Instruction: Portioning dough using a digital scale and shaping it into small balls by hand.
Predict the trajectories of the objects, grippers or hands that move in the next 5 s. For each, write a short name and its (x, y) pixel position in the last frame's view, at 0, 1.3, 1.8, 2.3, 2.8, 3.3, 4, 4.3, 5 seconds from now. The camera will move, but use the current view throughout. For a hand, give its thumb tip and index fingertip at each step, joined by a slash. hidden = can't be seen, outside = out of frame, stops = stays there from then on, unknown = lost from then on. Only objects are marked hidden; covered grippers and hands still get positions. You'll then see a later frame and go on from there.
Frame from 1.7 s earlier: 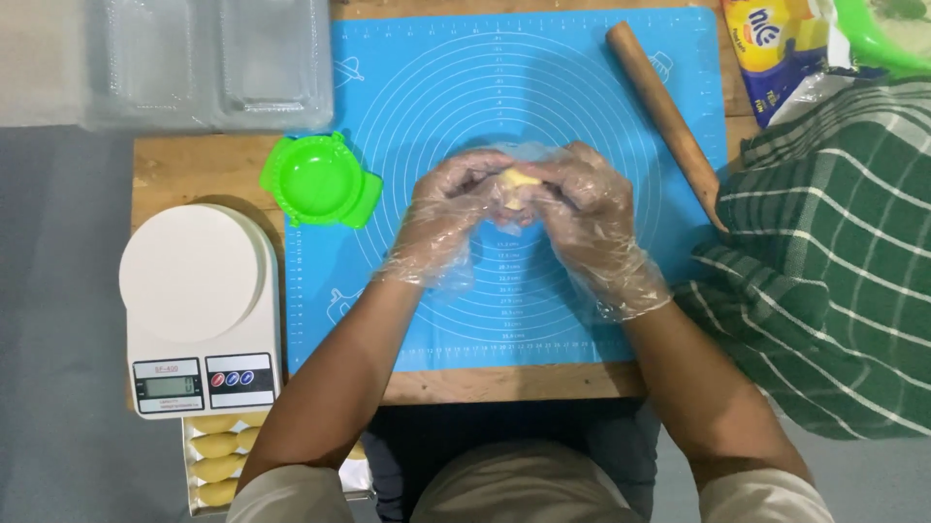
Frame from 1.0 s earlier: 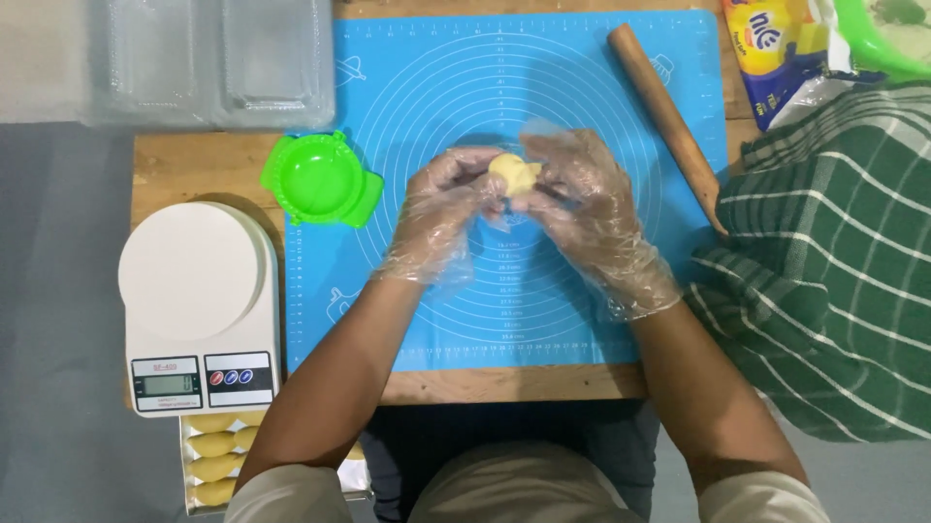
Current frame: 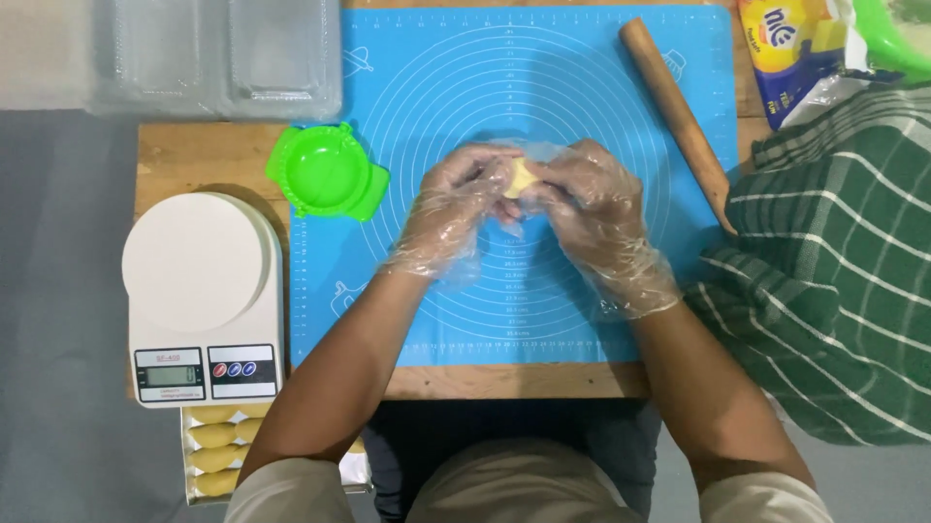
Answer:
left hand: (511, 170)/(513, 145) (524, 184)/(526, 160) (516, 178)/(509, 147) (518, 179)/(515, 152) (516, 179)/(523, 177) (513, 174)/(516, 160) (508, 170)/(505, 142) (516, 170)/(521, 142) (507, 173)/(512, 174)

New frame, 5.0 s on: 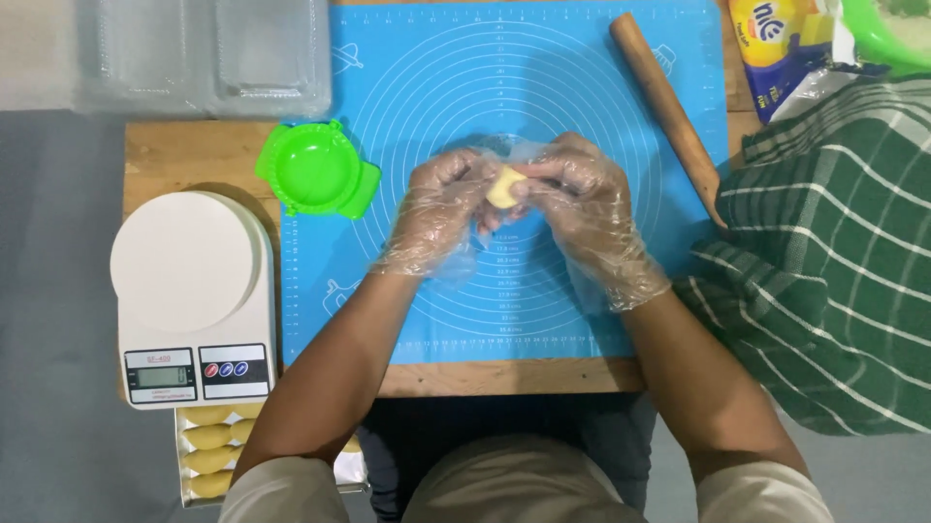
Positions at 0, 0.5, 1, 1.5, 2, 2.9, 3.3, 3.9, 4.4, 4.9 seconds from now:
small piece of yellow dough: (506, 187) (515, 180) (514, 171) (514, 183) (516, 164) (520, 177) (514, 178) (512, 174) (518, 178) (523, 176)
left hand: (498, 168)/(503, 169) (511, 175)/(516, 166) (504, 171)/(509, 153) (509, 171)/(502, 151) (516, 176)/(521, 145) (516, 172)/(514, 150) stops
right hand: (516, 187)/(521, 163) (519, 181)/(528, 160) (512, 189)/(521, 168) (512, 187)/(517, 167) (517, 178)/(527, 161) (520, 185)/(520, 162) (515, 188)/(521, 164) (521, 183)/(533, 159) (524, 184)/(533, 156) (538, 173)/(540, 161)

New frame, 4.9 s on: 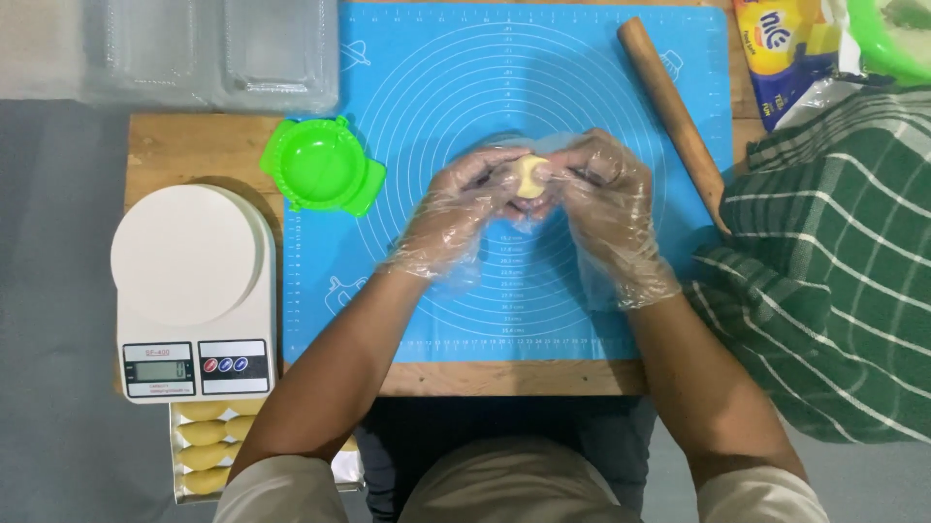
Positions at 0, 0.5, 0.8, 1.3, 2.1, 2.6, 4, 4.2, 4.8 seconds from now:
left hand: (518, 173)/(523, 154) (514, 171)/(510, 149) (518, 172)/(522, 150) (515, 167)/(516, 148) (515, 170)/(509, 150) (526, 181)/(511, 144) (526, 177)/(504, 141) (534, 185)/(511, 149) (521, 179)/(500, 136)
right hand: (545, 174)/(548, 161) (524, 182)/(533, 152) (540, 180)/(547, 161) (530, 185)/(535, 166) (520, 183)/(524, 161) (523, 173)/(528, 158) (534, 164)/(539, 156) (526, 171)/(536, 151) (526, 172)/(528, 163)

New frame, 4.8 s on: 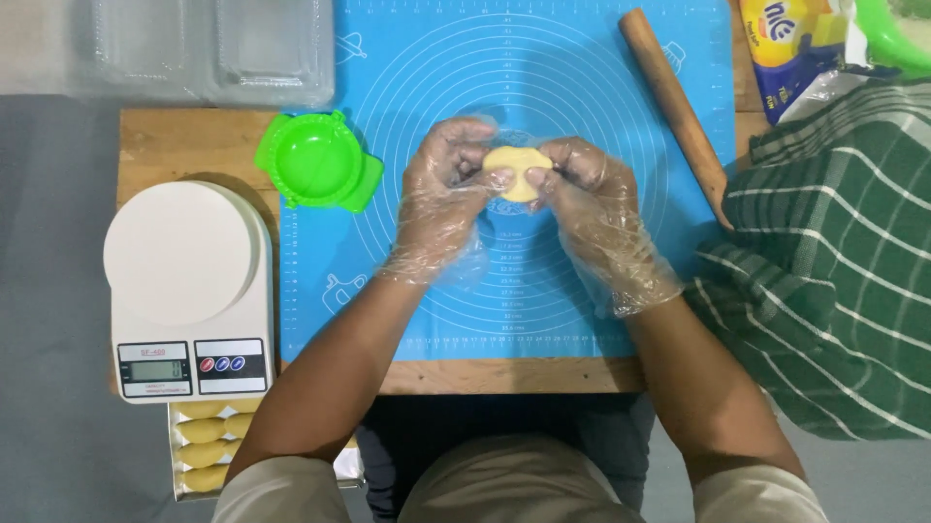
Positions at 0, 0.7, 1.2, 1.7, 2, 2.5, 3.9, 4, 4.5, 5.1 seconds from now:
left hand: (521, 175)/(499, 132) (523, 178)/(516, 146) (530, 181)/(521, 153) (530, 185)/(520, 158) (538, 191)/(526, 156) (511, 171)/(508, 149) (521, 177)/(513, 153) (512, 165)/(513, 149) (519, 172)/(514, 150) (522, 185)/(504, 144)
right hand: (526, 169)/(528, 159) (520, 174)/(532, 155) (530, 168)/(533, 161) (547, 158)/(541, 160) (526, 170)/(534, 154) (528, 169)/(534, 169) (538, 162)/(537, 160) (526, 168)/(531, 157) (521, 177)/(536, 151) (537, 164)/(539, 160)

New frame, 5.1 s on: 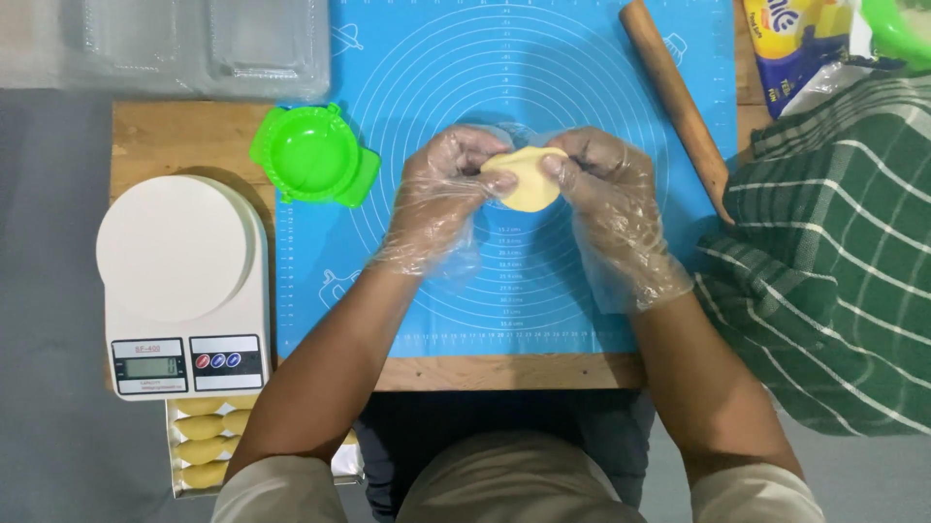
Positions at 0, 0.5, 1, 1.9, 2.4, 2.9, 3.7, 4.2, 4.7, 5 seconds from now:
left hand: (522, 179)/(504, 137) (530, 181)/(519, 147) (531, 182)/(515, 148) (516, 166)/(509, 127) (514, 151)/(517, 142) (530, 179)/(508, 137) (522, 175)/(513, 151) (528, 183)/(504, 130) (518, 168)/(503, 139) (516, 165)/(509, 136)
right hand: (537, 158)/(539, 153) (535, 153)/(537, 149) (541, 156)/(544, 151) (518, 169)/(535, 148) (531, 155)/(534, 149) (556, 145)/(552, 151) (532, 160)/(539, 153) (528, 163)/(538, 150) (540, 155)/(539, 158) (523, 162)/(531, 142)

